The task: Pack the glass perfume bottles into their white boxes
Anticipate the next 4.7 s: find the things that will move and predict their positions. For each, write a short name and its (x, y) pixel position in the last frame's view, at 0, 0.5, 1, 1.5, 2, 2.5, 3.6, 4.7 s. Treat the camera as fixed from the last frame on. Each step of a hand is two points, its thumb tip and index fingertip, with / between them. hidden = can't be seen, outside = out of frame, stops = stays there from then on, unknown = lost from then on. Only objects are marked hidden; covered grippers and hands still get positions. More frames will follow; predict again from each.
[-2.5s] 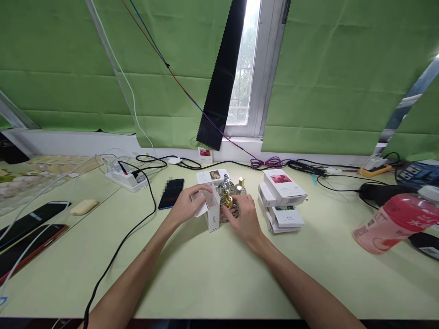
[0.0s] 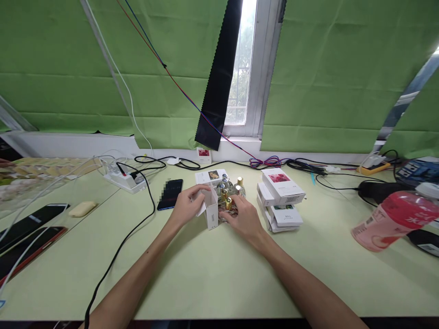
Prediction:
left hand: (202, 196)/(210, 193) (200, 195)/(209, 192) (200, 195)/(208, 190) (203, 189)/(208, 191) (193, 181)/(205, 186) (200, 183)/(202, 188) (201, 185)/(198, 194) (195, 184)/(196, 194)
right hand: (222, 212)/(227, 204) (222, 212)/(228, 205) (223, 212)/(230, 208) (229, 199)/(231, 203) (227, 201)/(230, 203) (225, 208)/(232, 210) (225, 208)/(234, 213) (227, 208)/(232, 208)

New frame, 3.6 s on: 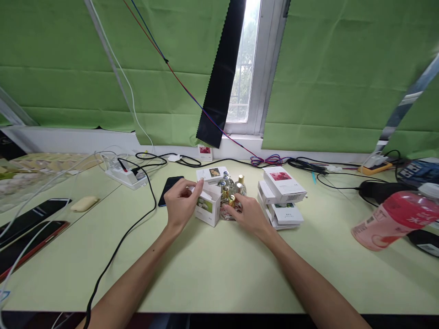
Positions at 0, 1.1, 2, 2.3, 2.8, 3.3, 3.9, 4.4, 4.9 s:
pinkish glass perfume bottle with gold cap: (230, 208) (232, 208) (240, 210) (241, 211) (235, 210) (227, 210) stops
clear glass perfume bottle with metallic cap: hidden hidden (228, 200) (228, 200) (228, 200) (233, 198) (239, 195) stops
right hand: (225, 205)/(235, 210) (228, 205)/(232, 206) (243, 204)/(240, 201) (243, 205)/(241, 201) (235, 203)/(231, 200) (229, 210)/(223, 197) (241, 201)/(243, 182) (246, 205)/(245, 185) (248, 207)/(247, 185)

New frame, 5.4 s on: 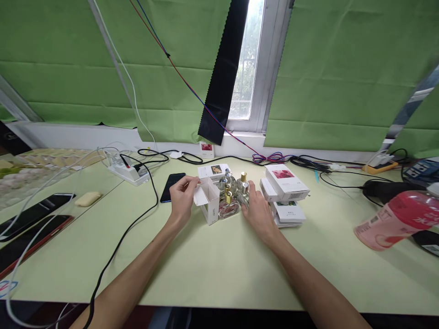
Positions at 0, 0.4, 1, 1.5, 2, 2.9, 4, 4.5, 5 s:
open white perfume box: (211, 202) (210, 203) (210, 203) (209, 203) (209, 203) (207, 198) (206, 196) stops
left hand: (200, 179)/(199, 185) (199, 179)/(199, 185) (198, 179)/(199, 185) (198, 179)/(199, 185) (199, 179)/(199, 185) (193, 178)/(195, 183) (191, 179)/(193, 181) (195, 179)/(194, 182) (193, 178)/(193, 177)
right hand: (246, 205)/(249, 183) (241, 212)/(247, 183) (241, 212)/(241, 194) (238, 209)/(248, 197) (242, 213)/(246, 198) (243, 210)/(249, 198) (243, 209)/(249, 198) (241, 209)/(248, 197) (240, 207)/(248, 195)

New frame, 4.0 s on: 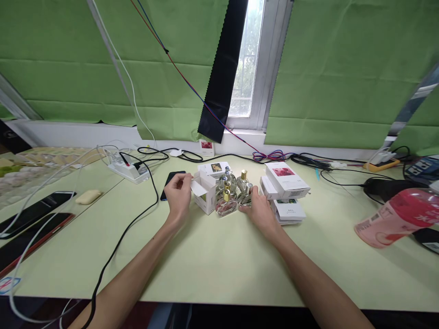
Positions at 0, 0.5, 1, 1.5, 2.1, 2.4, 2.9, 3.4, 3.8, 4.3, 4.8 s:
right hand: (243, 207)/(249, 196) (241, 207)/(248, 195) (240, 205)/(248, 193) (241, 207)/(247, 194) (239, 206)/(246, 195) (239, 203)/(246, 194) (239, 197)/(246, 191) (241, 198)/(248, 191) stops

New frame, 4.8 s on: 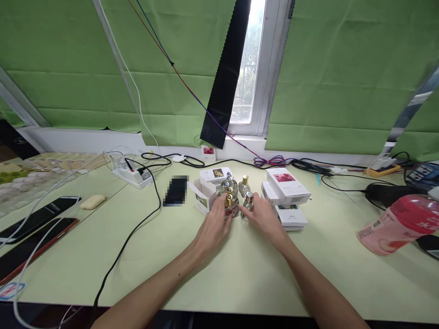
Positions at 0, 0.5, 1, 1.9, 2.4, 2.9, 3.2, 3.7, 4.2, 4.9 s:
pinkish glass perfume bottle with gold cap: (231, 206) (233, 206) (234, 206) (235, 205) (241, 205) (242, 205) (242, 205) (244, 205) (246, 203) (254, 203)
clear glass perfume bottle with metallic cap: (248, 203) (247, 207) (246, 208) (245, 210) (249, 207) (249, 207) (249, 207) (251, 206) (251, 204) (260, 203)
left hand: (230, 214)/(229, 194) (233, 214)/(231, 195) (233, 220)/(232, 199) (236, 218)/(234, 202) (238, 220)/(239, 211) (239, 222)/(241, 218) (239, 223)/(241, 220) (242, 228)/(244, 224) (243, 232)/(249, 222) (197, 192)/(195, 188)
right hand: (242, 206)/(249, 205) (242, 208)/(250, 207) (242, 209)/(251, 208) (246, 208)/(251, 203) (255, 206)/(254, 199) (258, 211)/(255, 196) (257, 211)/(255, 197) (254, 212)/(255, 191) (252, 210)/(257, 188) (232, 205)/(231, 188)

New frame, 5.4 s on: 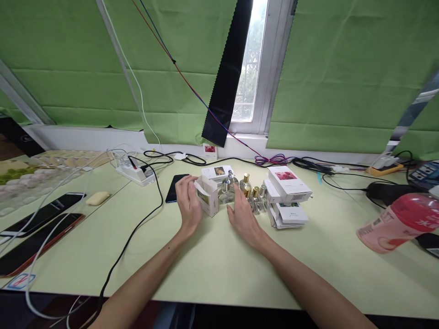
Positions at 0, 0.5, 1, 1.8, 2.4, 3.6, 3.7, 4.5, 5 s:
open white perfume box: (208, 196) (208, 198) (209, 200) (210, 200) (211, 201) (218, 198) stops
clear glass perfume bottle with silver cap: (226, 194) (226, 194) (226, 194) (228, 193) (229, 193) (233, 198) stops
left hand: (189, 184)/(199, 180) (190, 183)/(200, 178) (193, 183)/(201, 178) (195, 184)/(203, 181) (207, 189)/(204, 181) (223, 197)/(210, 187) (223, 198)/(210, 186) (221, 197)/(209, 185) (220, 196)/(215, 188)

